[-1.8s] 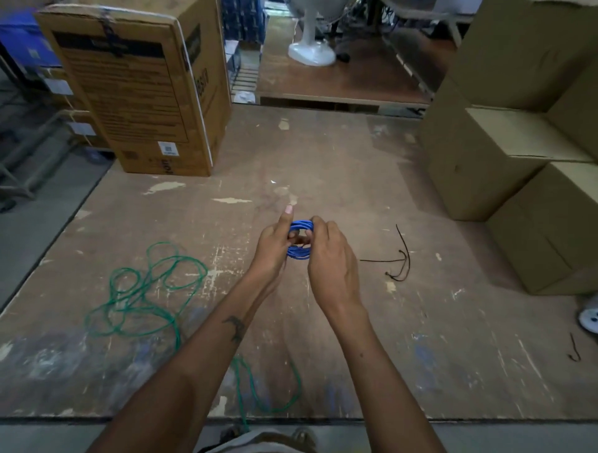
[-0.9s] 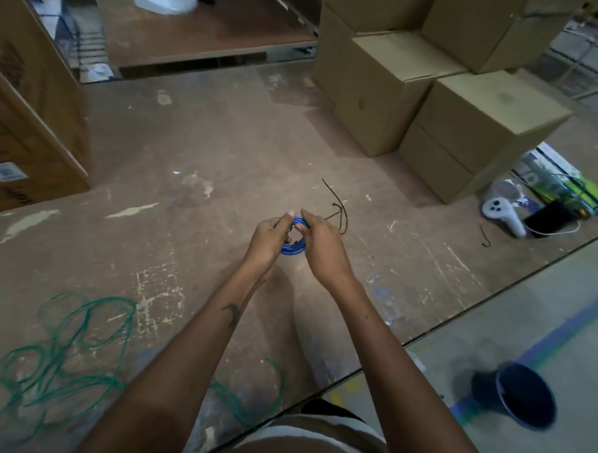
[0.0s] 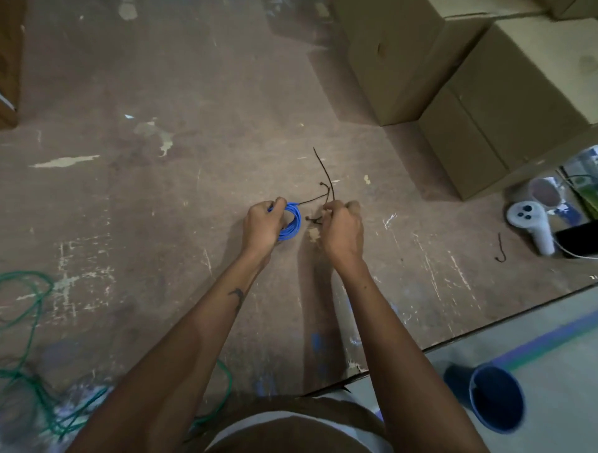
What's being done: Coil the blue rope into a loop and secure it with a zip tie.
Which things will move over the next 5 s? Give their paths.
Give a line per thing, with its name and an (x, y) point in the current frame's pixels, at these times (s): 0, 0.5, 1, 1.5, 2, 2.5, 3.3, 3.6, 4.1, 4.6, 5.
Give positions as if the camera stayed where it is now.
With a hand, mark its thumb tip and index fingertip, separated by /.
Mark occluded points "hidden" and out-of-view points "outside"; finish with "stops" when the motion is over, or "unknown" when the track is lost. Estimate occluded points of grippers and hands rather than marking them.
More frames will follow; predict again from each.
blue rope coil: (290, 221) (287, 224) (268, 225) (231, 243) (211, 268) (192, 269) (170, 272) (173, 273) (182, 271) (180, 268) (186, 275)
black zip tie: (322, 216) (324, 212) (294, 185) (227, 217) (219, 221) (211, 225) (183, 218) (189, 216) (196, 216) (199, 217) (200, 220)
left hand: (282, 201)/(278, 223) (277, 202)/(275, 228) (248, 198)/(255, 227) (200, 205)/(200, 221) (202, 243)/(212, 260) (179, 231)/(171, 250) (154, 238)/(166, 244) (162, 237)/(176, 243) (173, 237)/(185, 240) (173, 241)/(188, 244) (170, 245)/(189, 247)
right hand: (330, 215)/(325, 212) (334, 201)/(335, 206) (292, 201)/(290, 194) (222, 234)/(219, 231) (210, 253)/(208, 241) (188, 251)/(190, 254) (163, 243)/(161, 231) (172, 245)/(168, 233) (180, 246)/(176, 233) (187, 243)/(182, 231) (184, 245)/(186, 237)

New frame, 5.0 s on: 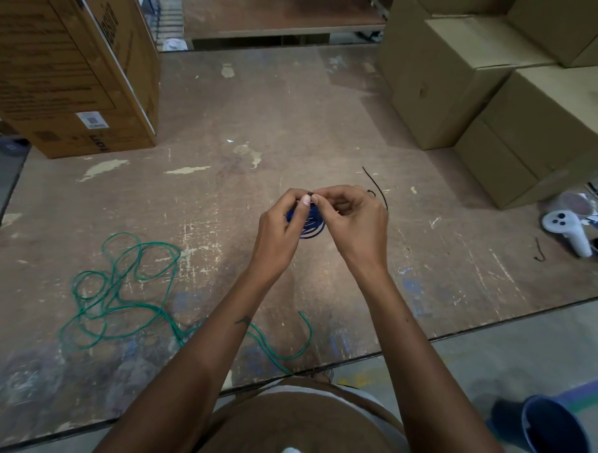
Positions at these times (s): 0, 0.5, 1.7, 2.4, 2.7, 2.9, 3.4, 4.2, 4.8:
blue rope coil: (310, 221) (311, 225) (305, 228) (297, 226) (296, 228) (305, 235) (301, 231) (297, 211) (280, 157)
black zip tie: (310, 194) (314, 198) (309, 198) (304, 194) (304, 194) (310, 199) (306, 185) (301, 177) hidden
left hand: (305, 199)/(313, 204) (306, 202)/(316, 208) (305, 205)/(303, 205) (301, 204)/(302, 206) (298, 202)/(299, 210) (306, 212)/(298, 220) (300, 208)/(293, 217) (288, 205)/(288, 194) (271, 171)/(276, 164)
right hand: (317, 197)/(318, 193) (320, 202)/(322, 193) (317, 204)/(319, 200) (310, 198)/(307, 193) (308, 195)/(306, 198) (312, 184)/(313, 187) (303, 192)/(305, 196) (297, 183)/(302, 181) (293, 163)/(280, 165)

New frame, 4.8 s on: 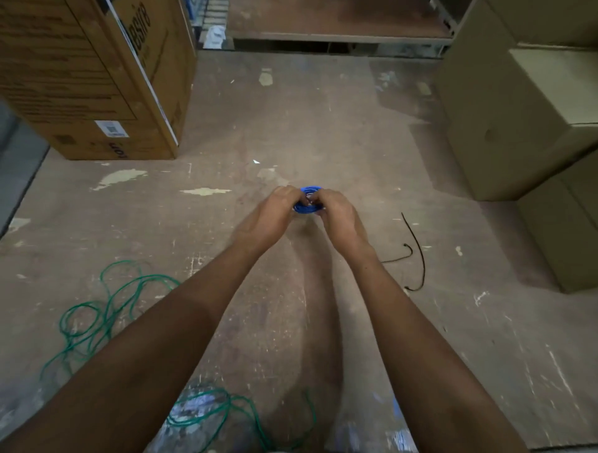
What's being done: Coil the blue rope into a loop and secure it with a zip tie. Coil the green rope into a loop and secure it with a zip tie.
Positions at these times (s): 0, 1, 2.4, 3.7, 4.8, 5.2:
blue rope coil: (308, 199) (307, 219) stops
thin green rope: (105, 318) (105, 318) (180, 328) (223, 271) (238, 242) (223, 264)
left hand: (296, 214)/(303, 206) (199, 303)/(196, 285) (190, 364)/(180, 347) (203, 271)/(213, 260) (195, 233)/(210, 247) (206, 270)/(216, 246)
right hand: (323, 210)/(308, 211) (225, 314)/(216, 288) (227, 336)/(216, 329) (196, 286)/(185, 281) (221, 290)/(252, 265) (234, 259)/(213, 294)

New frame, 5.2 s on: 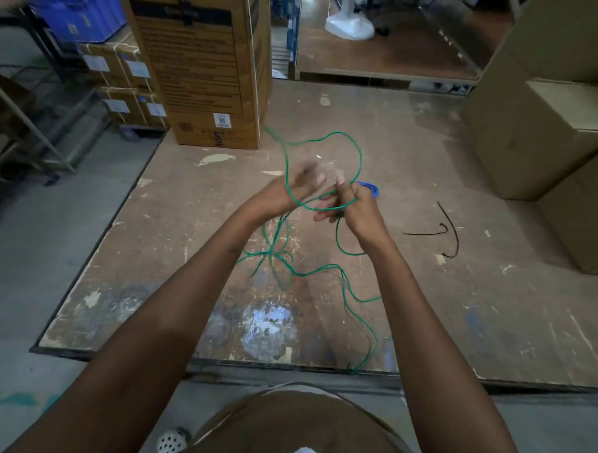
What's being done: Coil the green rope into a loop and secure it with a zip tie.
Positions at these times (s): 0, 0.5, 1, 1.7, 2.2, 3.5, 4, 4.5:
thin green rope: (313, 201) (359, 159) (350, 168) (344, 212) (381, 192) (360, 154) (355, 140) (350, 119)
left hand: (325, 178)/(321, 177) (327, 221)/(294, 184) (325, 194)/(326, 198) (328, 236)/(325, 230) (366, 211)/(381, 211) (346, 159)/(361, 150) (350, 132)/(383, 129) (343, 106)/(353, 96)
right hand: (338, 178)/(322, 201) (375, 149)/(349, 155) (367, 175)/(347, 188) (381, 168)/(364, 185) (384, 157)/(371, 190) (435, 118)/(409, 128) (374, 151)/(365, 146) (365, 196)/(350, 196)

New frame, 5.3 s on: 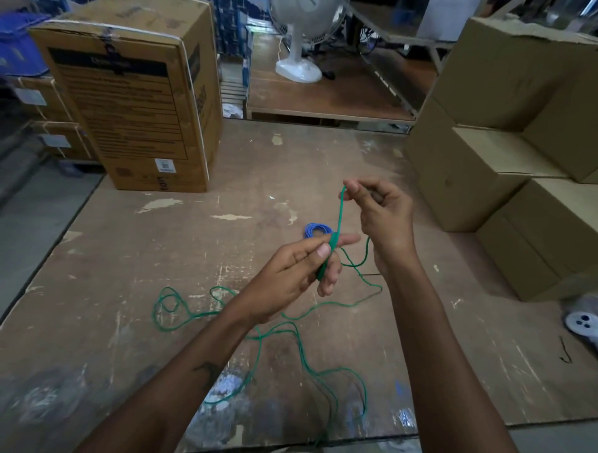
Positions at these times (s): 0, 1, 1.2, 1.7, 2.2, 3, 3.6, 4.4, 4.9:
thin green rope: (331, 247) (323, 182) (347, 215) (314, 183) (325, 209) (315, 180) (325, 213) (308, 172) (332, 210)
left hand: (325, 246)/(348, 236) (324, 197)/(330, 190) (337, 221)/(356, 216) (313, 170)/(333, 157) (320, 217)/(334, 203) (309, 181)/(322, 158) (310, 220)/(330, 221) (306, 173)/(315, 148) (316, 211)/(340, 209)
right hand: (352, 182)/(348, 184) (384, 244)/(366, 253) (404, 148)/(389, 157) (315, 242)/(305, 240) (390, 212)/(373, 220) (312, 265)/(302, 267) (418, 166)/(398, 184) (317, 256)/(306, 257) (372, 168)/(371, 172)

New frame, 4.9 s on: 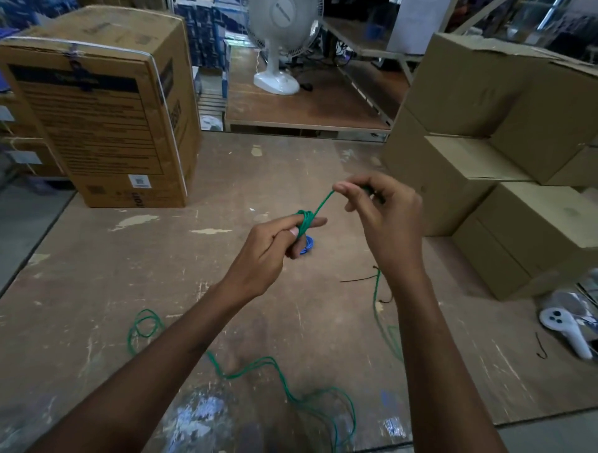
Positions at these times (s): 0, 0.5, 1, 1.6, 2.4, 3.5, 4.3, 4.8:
thin green rope: (305, 223) (296, 196) (284, 185) (312, 235) (259, 217) (270, 221) (275, 214) (291, 247)
left hand: (289, 225)/(314, 222) (286, 200)/(323, 187) (289, 196)/(299, 209) (299, 226)/(337, 231) (270, 222)/(274, 232) (279, 226)/(289, 231) (269, 205)/(292, 194) (286, 246)/(302, 259)
right hand: (340, 181)/(340, 186) (305, 254)/(294, 259) (316, 261)/(297, 261) (336, 190)/(332, 202) (319, 311)/(310, 316) (308, 288)/(295, 297) (275, 288)/(267, 271) (353, 230)/(336, 241)

